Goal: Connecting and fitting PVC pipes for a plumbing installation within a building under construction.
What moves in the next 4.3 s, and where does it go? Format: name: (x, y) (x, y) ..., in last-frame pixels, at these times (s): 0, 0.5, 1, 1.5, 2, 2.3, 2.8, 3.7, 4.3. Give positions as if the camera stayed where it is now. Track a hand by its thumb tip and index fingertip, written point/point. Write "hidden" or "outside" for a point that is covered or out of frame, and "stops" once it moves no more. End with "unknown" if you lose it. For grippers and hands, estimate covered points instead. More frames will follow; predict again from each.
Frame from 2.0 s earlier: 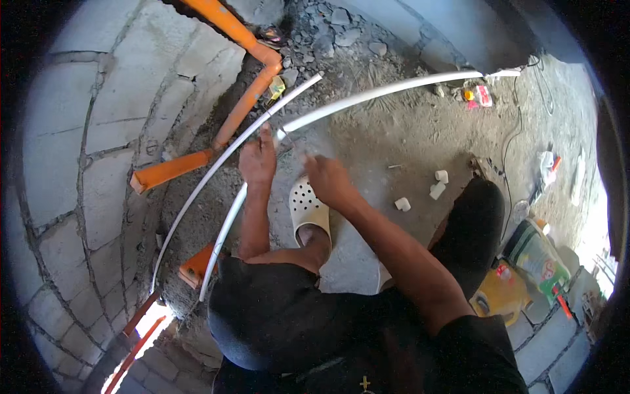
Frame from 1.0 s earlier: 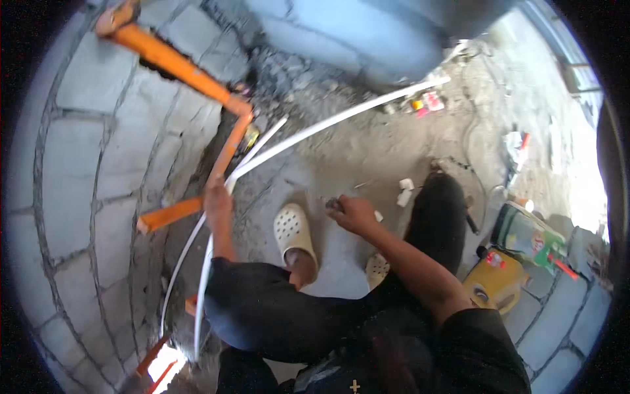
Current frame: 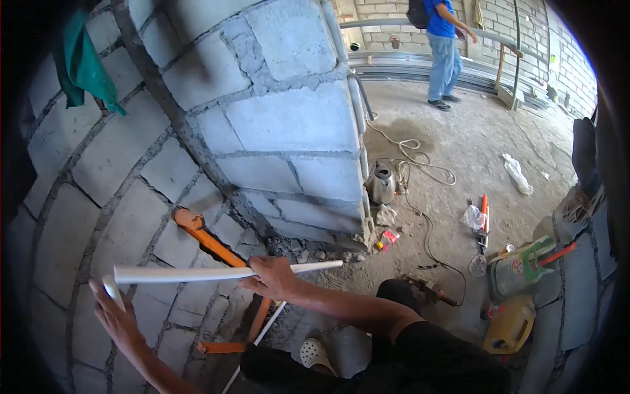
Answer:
white PVC pipe: (113, 294) (124, 243) (130, 345) (148, 347) (190, 367) (178, 355) (199, 365) (209, 320) (220, 310)
white PVC pipe: (241, 273) (225, 252) (285, 270) (330, 320) (322, 272) (337, 308) (309, 298) (325, 326) (329, 320)
left hand: (115, 297)/(90, 279) (99, 255)/(115, 253) (159, 309)/(165, 315) (211, 326)/(205, 326) (189, 312)/(208, 318) (197, 331)/(213, 334) (183, 330)/(208, 326) (191, 323)/(225, 318) (201, 316)/(234, 309)
right hand: (239, 285)/(255, 274) (250, 275)/(251, 276) (323, 271)/(339, 268) (370, 320)/(365, 320) (372, 253)/(376, 235) (371, 299)/(370, 298) (357, 291)/(351, 283) (370, 321)/(359, 316) (370, 324)/(363, 322)

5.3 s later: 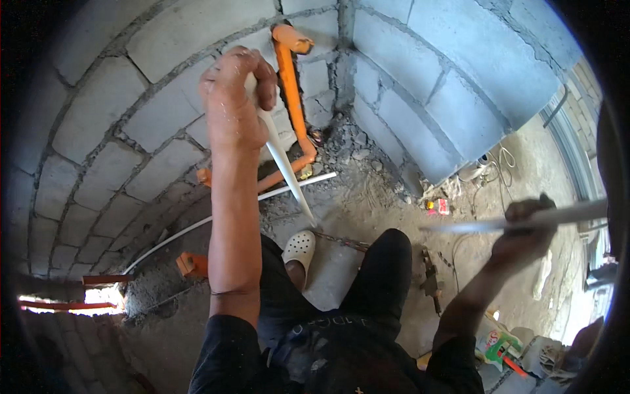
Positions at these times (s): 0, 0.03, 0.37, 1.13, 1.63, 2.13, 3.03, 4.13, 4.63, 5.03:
white PVC pipe: (281, 160) (282, 159) (289, 150) (362, 149) (364, 147) (366, 145) (389, 146) (348, 114) (359, 122) (377, 140)
white PVC pipe: (512, 224) (511, 216) (462, 161) (439, 164) (431, 139) stops
left hand: (252, 53)/(259, 73) (252, 51)/(262, 71) (250, 38)/(272, 55) (390, 114)/(380, 121) (381, 141)/(368, 148) (381, 151)/(358, 157) (393, 164)/(380, 161) (364, 131)/(344, 130) (378, 138)/(353, 135) (384, 176)/(372, 160)
right hand: (556, 222)/(539, 194) (548, 211)/(535, 187) (455, 163)/(459, 155) (422, 172)/(430, 175) (482, 136)/(506, 140) (560, 89)/(552, 91) (560, 83)/(548, 91) (569, 85)/(559, 89) stops

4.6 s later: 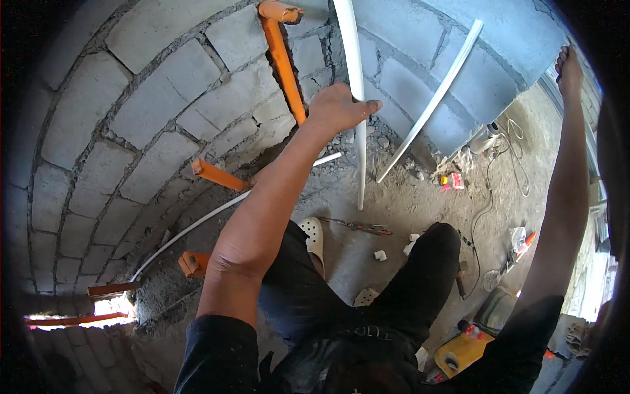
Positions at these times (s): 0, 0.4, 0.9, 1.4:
white PVC pipe: (357, 94) (378, 110) (374, 111) (307, 95)
left hand: (379, 107)/(352, 109) (390, 148)/(375, 133) (389, 139)/(372, 127) (321, 105)/(312, 113)

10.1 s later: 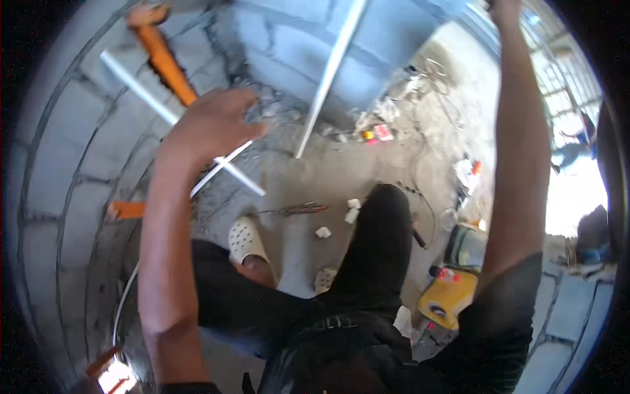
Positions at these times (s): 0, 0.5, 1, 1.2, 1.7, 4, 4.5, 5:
corded pipe welding iron: (416, 229) (416, 229) (405, 214) (403, 212) (389, 202) (395, 213) (394, 214) (402, 206)
left hand: (259, 127)/(247, 102) (254, 135)/(246, 111) (261, 119)/(253, 102) (263, 130)/(255, 111) (340, 3)/outside unknown
right hand: outside (496, 0)/(499, 1) (397, 221)/(412, 218) (398, 227)/(409, 225) (377, 222)/(388, 222) (383, 244)/(397, 239) (388, 247)/(399, 235) (431, 190)/(437, 177)

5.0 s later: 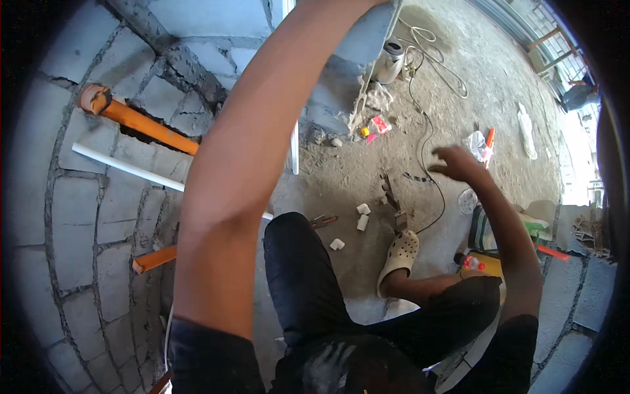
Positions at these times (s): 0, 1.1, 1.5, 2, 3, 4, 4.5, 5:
white PVC pipe: (294, 138) (277, 105) (374, 100) (411, 131) (365, 97) (422, 108) (557, 87) (469, 143)
white pipe elbow fitting: (363, 209) (345, 198) (431, 98) (442, 156) hidden (374, 262) stops
right hand: (428, 171)/(432, 155) (344, 205)/(346, 202) (427, 86)/(420, 89) (450, 150)/(414, 93) (395, 173)/(397, 152) (506, 85)/(451, 69) (549, 71)/(531, 62) (456, 144)/(455, 137)

